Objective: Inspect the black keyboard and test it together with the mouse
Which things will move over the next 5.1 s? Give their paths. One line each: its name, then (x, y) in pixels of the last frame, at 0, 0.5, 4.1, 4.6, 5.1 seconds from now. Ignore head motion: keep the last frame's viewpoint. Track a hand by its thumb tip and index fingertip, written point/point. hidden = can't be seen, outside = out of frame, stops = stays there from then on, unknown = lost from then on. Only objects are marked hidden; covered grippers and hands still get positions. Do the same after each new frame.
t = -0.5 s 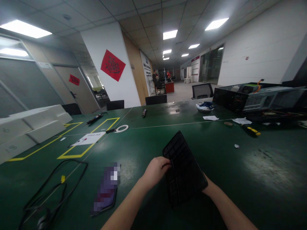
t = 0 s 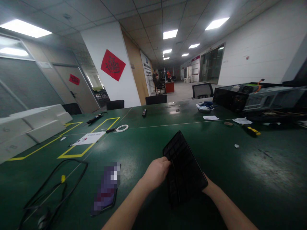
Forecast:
black keyboard: (185, 169) (185, 168) (128, 142) stops
black computer mouse: hidden hidden hidden (225, 150) (186, 156)
left hand: (167, 168)/(171, 171) (167, 169)/(172, 170) (103, 160)/(105, 154) (107, 142)/(109, 142) (130, 143)/(127, 144)

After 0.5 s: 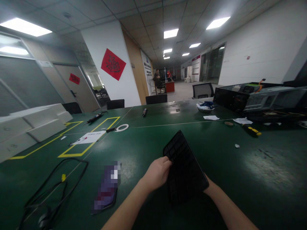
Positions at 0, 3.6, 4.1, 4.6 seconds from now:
black keyboard: (185, 168) (128, 141) stops
black computer mouse: hidden hidden (225, 150) (186, 156)
left hand: (167, 169)/(172, 170) (103, 159)/(105, 153) (107, 141)/(109, 141) (130, 142)/(127, 143)

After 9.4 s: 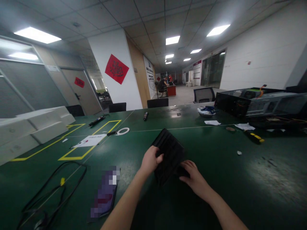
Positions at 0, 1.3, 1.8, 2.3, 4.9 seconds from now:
black keyboard: (167, 155) (139, 146) (139, 146) (139, 146) (185, 170)
black computer mouse: (183, 171) hidden (251, 177) (214, 156) hidden
left hand: (161, 155)/(160, 152) (106, 160)/(110, 154) (107, 159)/(108, 161) (120, 143)/(118, 142) (174, 162)/(171, 166)

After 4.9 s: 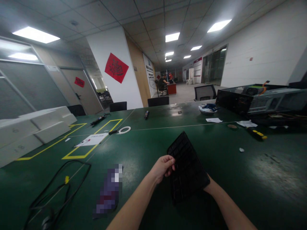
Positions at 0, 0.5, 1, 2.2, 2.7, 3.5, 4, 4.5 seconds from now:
left hand: (176, 159)/(173, 163) (177, 161)/(173, 163) (173, 161)/(174, 167) (175, 162)/(173, 164) (175, 162)/(174, 166) (173, 164)/(176, 163) (166, 156)/(168, 157) (176, 169)/(174, 161)

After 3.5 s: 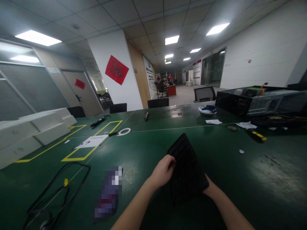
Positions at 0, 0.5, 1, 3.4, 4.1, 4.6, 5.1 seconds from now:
black keyboard: (187, 169) (187, 169) (187, 170) (123, 149) (124, 146) (142, 148) (176, 155)
black computer mouse: hidden hidden hidden (227, 166) (183, 178) (183, 176) (190, 171)
left hand: (173, 166)/(176, 165) (166, 158)/(168, 159) (176, 172)/(174, 163) (104, 154)/(105, 155) (124, 149)/(121, 150) (143, 150)/(138, 150) (172, 156)/(168, 155)

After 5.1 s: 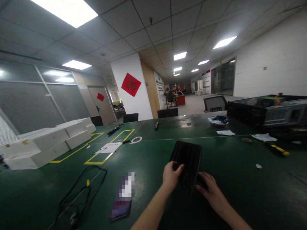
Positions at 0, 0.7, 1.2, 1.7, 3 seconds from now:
black keyboard: (186, 164) (203, 186) stops
left hand: (182, 165)/(178, 164) (195, 188)/(190, 175) (183, 172)/(183, 177) (189, 180)/(187, 181) (189, 179)/(188, 177)

